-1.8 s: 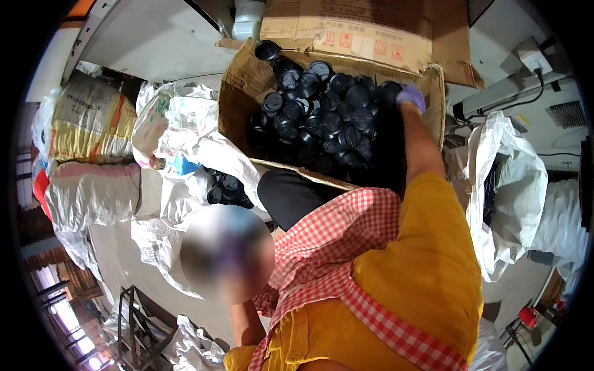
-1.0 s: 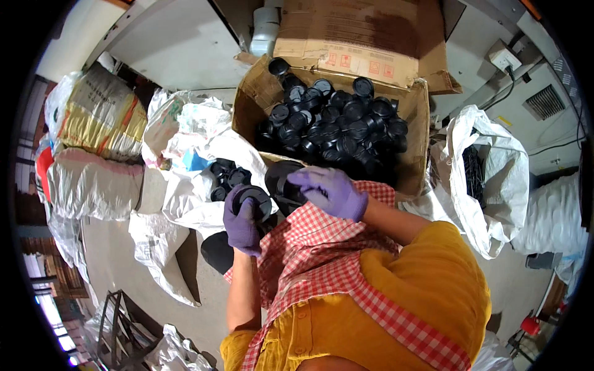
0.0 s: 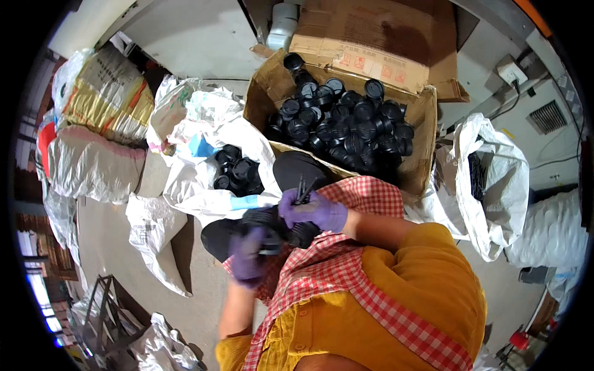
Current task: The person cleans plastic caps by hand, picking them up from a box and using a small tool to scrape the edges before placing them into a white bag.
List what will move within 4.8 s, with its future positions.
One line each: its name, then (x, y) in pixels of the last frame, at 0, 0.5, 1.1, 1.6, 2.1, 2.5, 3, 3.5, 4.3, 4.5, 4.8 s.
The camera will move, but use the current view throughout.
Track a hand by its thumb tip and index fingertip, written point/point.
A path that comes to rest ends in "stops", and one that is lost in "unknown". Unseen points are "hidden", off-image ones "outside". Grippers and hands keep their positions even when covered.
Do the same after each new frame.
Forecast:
pair of black plastic caps: (276, 230) (310, 216) hidden hidden hidden hidden hidden hidden hidden hidden hidden
pair of black plastic caps: (370, 98) (370, 98) (369, 102) (296, 152) (284, 233) (244, 258) (280, 202) (245, 166) hidden hidden hidden
pair of black plastic caps: hidden hidden hidden hidden hidden hidden hidden hidden (276, 160) (290, 188) (283, 238)
bunch of thin black plastic sprues: (303, 192) hidden hidden hidden (300, 222) (330, 228) (305, 171) (309, 179) (314, 191) (332, 173) (307, 225)
left hand: (257, 236)/(256, 223) (306, 222)/(310, 202) (264, 206)/(253, 188) (276, 169)/(265, 151) (275, 233)/(292, 213) (241, 260)/(244, 246) (293, 224)/(287, 201) (245, 193)/(225, 168) (284, 176)/(277, 157) (278, 210)/(279, 187) (281, 241)/(287, 215)
right hand: (289, 213)/(288, 214) (318, 148)/(318, 145) (375, 108)/(377, 107) (320, 165)/(311, 159) (297, 226)/(287, 214) (330, 246)/(333, 244) (286, 179)/(280, 175) (345, 131)/(347, 127) (301, 195)/(296, 186) (312, 182)/(302, 168) (304, 230)/(292, 218)

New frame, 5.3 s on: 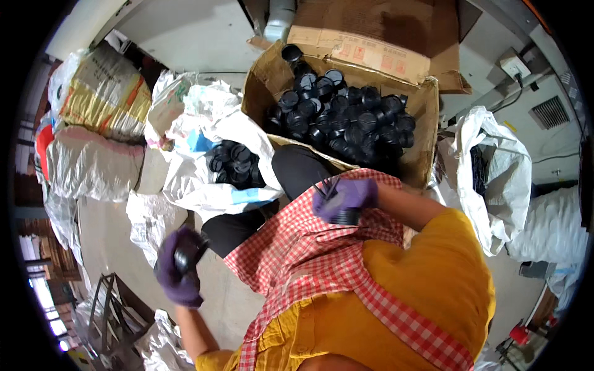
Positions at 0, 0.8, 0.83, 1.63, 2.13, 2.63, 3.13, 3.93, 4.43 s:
pair of black plastic caps: (187, 256) (235, 178) (230, 177) hidden hidden hidden hidden hidden hidden
pair of black plastic caps: hidden hidden hidden (318, 131) (288, 227) (303, 248) (295, 221) (226, 159) hidden
bunch of thin black plastic sprues: (328, 190) (354, 109) (356, 107) (344, 150) (310, 198) (324, 229) (301, 188) (422, 123) hidden
left hand: (200, 256)/(195, 233) (242, 192)/(222, 166) (234, 186)/(209, 162) (303, 162)/(281, 144) (284, 232)/(295, 204) (265, 261)/(273, 245) (305, 234)/(299, 213) (228, 179)/(205, 165) (224, 184)/(219, 181)
right hand: (323, 222)/(319, 221) (345, 112)/(351, 108) (347, 109)/(354, 105) (334, 158)/(333, 152) (310, 210)/(291, 200) (332, 253)/(328, 245) (288, 200)/(289, 193) (402, 118)/(410, 107) (504, 131)/(509, 127)

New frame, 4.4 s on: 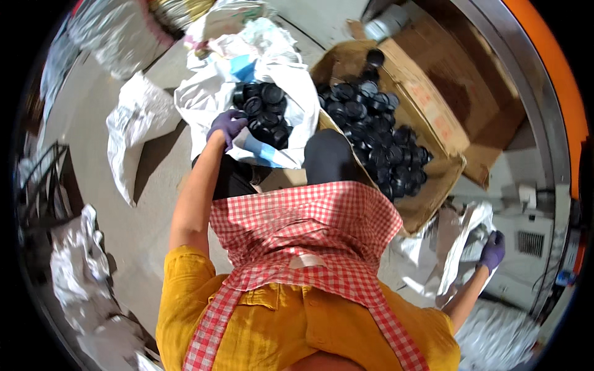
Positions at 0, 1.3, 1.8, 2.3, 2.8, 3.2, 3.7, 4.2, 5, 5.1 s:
pair of black plastic caps: hidden hidden (353, 144) (337, 205) (344, 183) (328, 147) hidden hidden hidden hidden
pair of black plastic caps: hidden hidden hidden hidden hidden hidden (383, 122) (338, 158) (337, 202) (337, 188)
left hand: (246, 122)/(239, 115) (268, 129)/(268, 118) (345, 178)/(353, 159) (324, 209)/(331, 192) (336, 181)/(348, 155) (323, 153)/(335, 126) (298, 151)/(291, 129) (339, 158)/(341, 151) (299, 205)/(303, 186) (317, 208)/(321, 189)
right hand: (493, 232)/(497, 231) (365, 120)/(363, 116) (340, 200)/(345, 192) (342, 218)/(340, 207) (384, 151)/(371, 173) (382, 120)/(380, 114) (385, 117)/(385, 114) (362, 165)/(359, 146) (363, 173)/(350, 188) (351, 154)/(340, 165)

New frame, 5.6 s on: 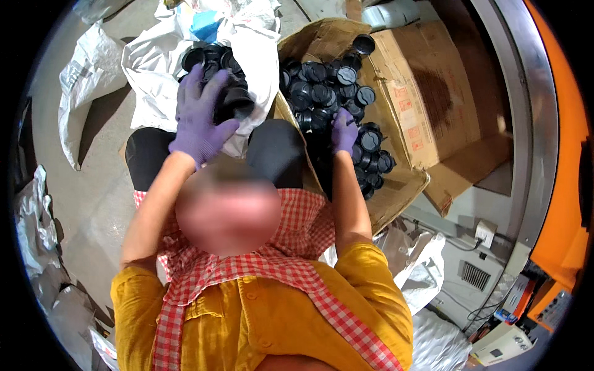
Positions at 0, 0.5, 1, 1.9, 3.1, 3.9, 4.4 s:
pair of black plastic caps: hidden (310, 97) (316, 87) (274, 246) (230, 90) hidden hidden
pair of black plastic caps: hidden hidden hidden hidden (333, 105) (266, 137) (270, 216)
bunch of thin black plastic sprues: hidden hidden hidden (294, 226) hidden (348, 175) (296, 214)
left hand: (222, 116)/(224, 73) (227, 119)/(229, 103) (267, 119)/(267, 94) (240, 248)/(260, 234) (232, 115)/(232, 84) (275, 170)/(272, 125) (248, 211)/(267, 194)
right hand: (340, 113)/(338, 112) (323, 100)/(326, 101) (315, 120)/(320, 117) (286, 260)/(275, 253) (332, 115)/(336, 109) (326, 166)/(325, 147) (279, 222)/(273, 195)

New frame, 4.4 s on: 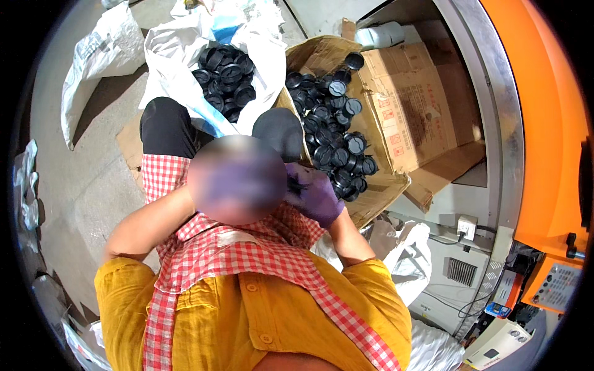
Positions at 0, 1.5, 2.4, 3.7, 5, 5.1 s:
pair of black plastic caps: (274, 183) (300, 166) hidden hidden hidden hidden
pair of black plastic caps: hidden hidden (351, 142) (293, 154) (210, 153) (271, 184)
bunch of thin black plastic sprues: (296, 185) (328, 145) hidden (302, 188) (316, 168) (288, 160)
left hand: (257, 171)/(274, 160) (295, 168)/(303, 146) (250, 133)/(253, 108) (272, 158)/(280, 130) (205, 150)/(214, 121) (255, 174)/(266, 150)
right hand: (280, 192)/(277, 167) (312, 137)/(316, 129) (337, 142)/(346, 145) (318, 169)/(309, 189) (299, 169)/(300, 175) (293, 148)/(293, 155)

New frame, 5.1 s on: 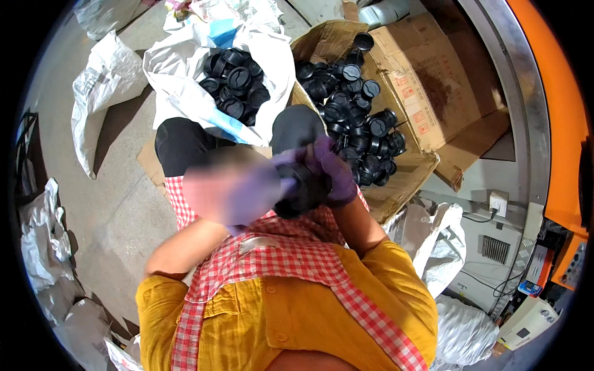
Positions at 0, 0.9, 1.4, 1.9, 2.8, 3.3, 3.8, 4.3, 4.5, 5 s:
pair of black plastic caps: (299, 189) (250, 84) hidden hidden hidden hidden hidden hidden hidden hidden
pair of black plastic caps: hidden hidden (319, 89) (273, 190) (297, 178) (255, 87) hidden hidden hidden hidden
pair of black plastic caps: hidden hidden hidden hidden hidden hidden hidden (341, 145) (364, 135) (289, 144)
bunch of thin black plastic sprues: (314, 162) (325, 151) (331, 146) (304, 177) (336, 151) hidden hidden hidden (395, 147) (352, 162)
left hand: (282, 182)/(290, 155) (259, 107)/(255, 85) (313, 116)/(311, 94) (275, 190)/(284, 163) (297, 187)/(304, 156) (235, 112)/(234, 77) (251, 143)/(249, 117) (249, 156)/(248, 132) (268, 145)/(272, 121) (264, 153)/(271, 140)
right hand: (317, 151)/(318, 157) (320, 102)/(326, 95) (320, 135)/(319, 125) (293, 189)/(295, 174) (318, 147)/(319, 139) (363, 142)/(365, 142) (326, 163)/(323, 152) (347, 149)/(350, 141) (377, 144)/(376, 140) (336, 158)/(343, 139)

